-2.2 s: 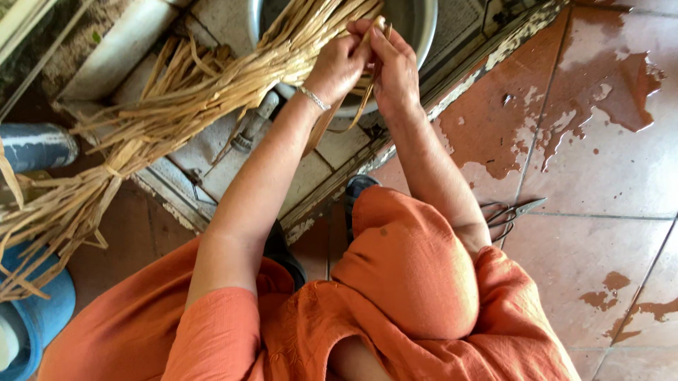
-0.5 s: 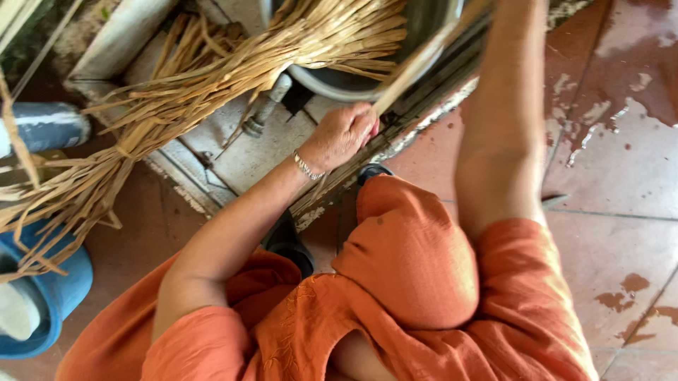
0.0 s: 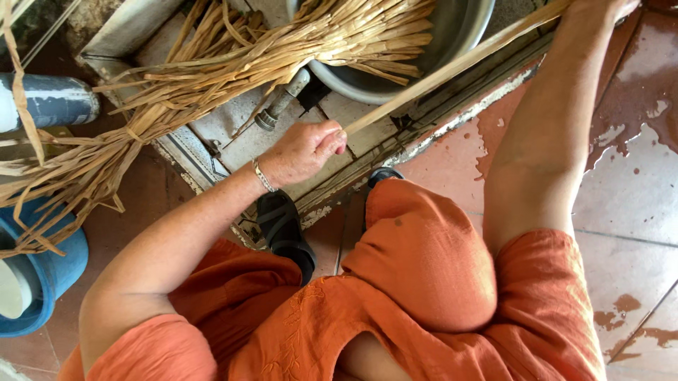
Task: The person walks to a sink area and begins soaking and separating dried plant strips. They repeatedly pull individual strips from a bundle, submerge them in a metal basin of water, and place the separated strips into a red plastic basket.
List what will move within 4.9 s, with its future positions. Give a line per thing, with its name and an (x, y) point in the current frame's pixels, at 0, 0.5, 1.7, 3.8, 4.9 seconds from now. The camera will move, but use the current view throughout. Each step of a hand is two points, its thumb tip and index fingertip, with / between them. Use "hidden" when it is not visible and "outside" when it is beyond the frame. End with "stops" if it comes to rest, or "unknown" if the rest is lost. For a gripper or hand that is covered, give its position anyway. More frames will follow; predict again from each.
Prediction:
bunch of dried plant strips: (456, 68) (420, 87) (391, 76) (432, 74) (404, 88)
left hand: (341, 137)/(337, 149) (310, 35)/(306, 27) (387, 23)/(391, 27) (319, 60)/(319, 48) (372, 119)/(364, 109)

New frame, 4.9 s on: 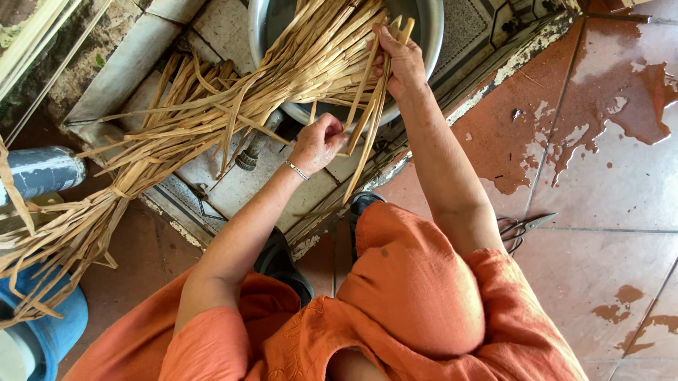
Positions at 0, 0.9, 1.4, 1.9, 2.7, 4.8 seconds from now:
bunch of dried plant strips: (376, 101) (398, 60) (459, 78) (422, 93) (377, 111) (432, 87)
left hand: (349, 134)/(341, 125) (387, 83)/(381, 91) (357, 150)/(349, 153) (292, 105)/(297, 90) (334, 132)/(332, 127) (275, 91)/(270, 76)
right hand: (380, 29)/(374, 36) outside/(424, 7) unknown

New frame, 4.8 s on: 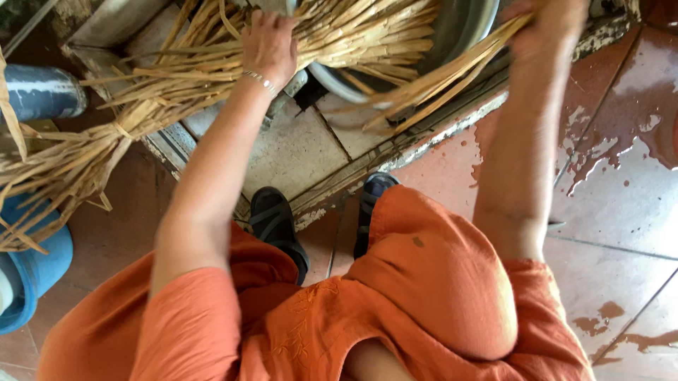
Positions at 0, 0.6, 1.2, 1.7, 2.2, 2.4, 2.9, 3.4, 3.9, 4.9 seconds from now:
bunch of dried plant strips: (461, 70) (386, 102) (363, 107) (362, 106) (389, 83) (438, 70) (492, 62) (417, 107) (382, 108) (404, 69)
left hand: (295, 44)/(292, 26) (300, 30)/(294, 20) (345, 133)/(339, 138) (356, 59)/(359, 55) (383, 74)/(375, 89) (364, 115)/(356, 129) (300, 108)/(302, 102) (319, 20)/(315, 25) (344, 118)/(349, 116) (394, 83)/(383, 87)
right hand: outside (409, 29)/(400, 33) (375, 36)/(361, 36) (364, 51)/(356, 43) (422, 25)/(406, 34) (517, 5)/(497, 16) (604, 9)/(584, 12) (437, 30)/(430, 33) (393, 32)/(379, 36) (418, 38)/(408, 40)

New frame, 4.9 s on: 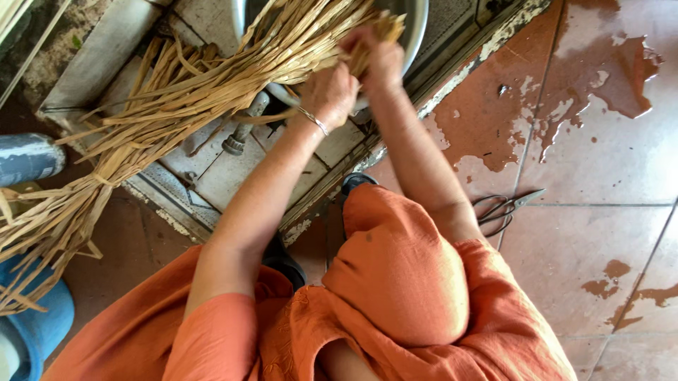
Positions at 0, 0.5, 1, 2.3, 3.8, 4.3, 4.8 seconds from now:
bunch of dried plant strips: (358, 64) (399, 57) (448, 41) (353, 87) (433, 34) (357, 19) (337, 18)
left hand: (351, 78)/(343, 85) (347, 120)/(340, 124) (296, 137)/(286, 148) (341, 54)/(354, 53) (267, 100)/(257, 103) (366, 74)/(368, 28) (297, 31)/outside

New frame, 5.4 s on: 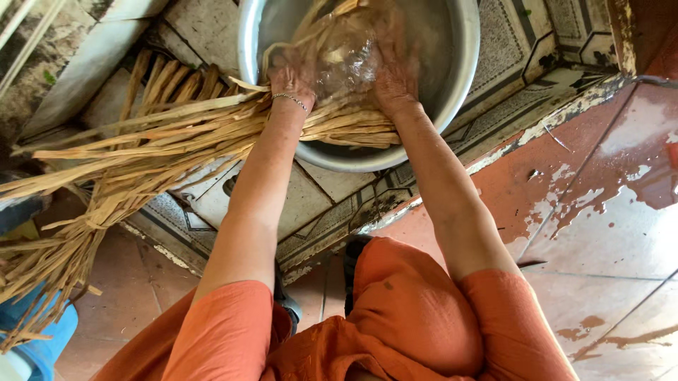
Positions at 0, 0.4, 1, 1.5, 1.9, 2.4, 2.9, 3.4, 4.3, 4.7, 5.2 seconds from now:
bunch of dried plant strips: (339, 48) (358, 51) (529, 45) outside (330, 22) outside (381, 159) outside (551, 243) outside (475, 326)
red plastic basket: hidden hidden hidden hidden hidden (559, 204) (519, 233) (550, 233) stops
left hand: (309, 81)/(313, 38) (274, 53)/(277, 18) (424, 27)/outside outside outside outside (334, 151)/(334, 120) (483, 178)/(474, 131) (461, 170)/(467, 143) (298, 58)/(305, 49) (339, 73)/(336, 71)
right hand: (373, 65)/(370, 36) (409, 21)/(407, 4) outside unknown

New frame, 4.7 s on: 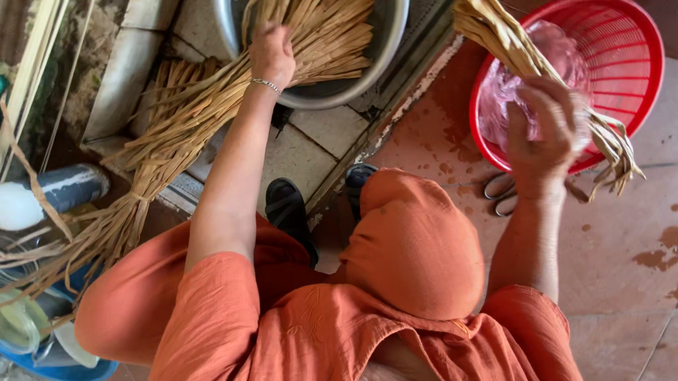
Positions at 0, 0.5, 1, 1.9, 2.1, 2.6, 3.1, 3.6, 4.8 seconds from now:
bunch of dried plant strips: (546, 85) (371, 42) stops
thin bunch of dried plant strips: hidden hidden (360, 40) outside outside (428, 25) (418, 65) (394, 47) outside
left hand: (286, 39)/(290, 30) (323, 43)/(320, 40) (354, 54)/(360, 51) (415, 12)/(408, 20) (395, 51)/(390, 54) (288, 95)/(290, 87) (324, 38)/(324, 28) (361, 24)/(368, 17) (365, 68)/(364, 82)
right hand: (514, 107)/(520, 94) (384, 68)/(377, 65) (368, 25)/(348, 23) outside unknown

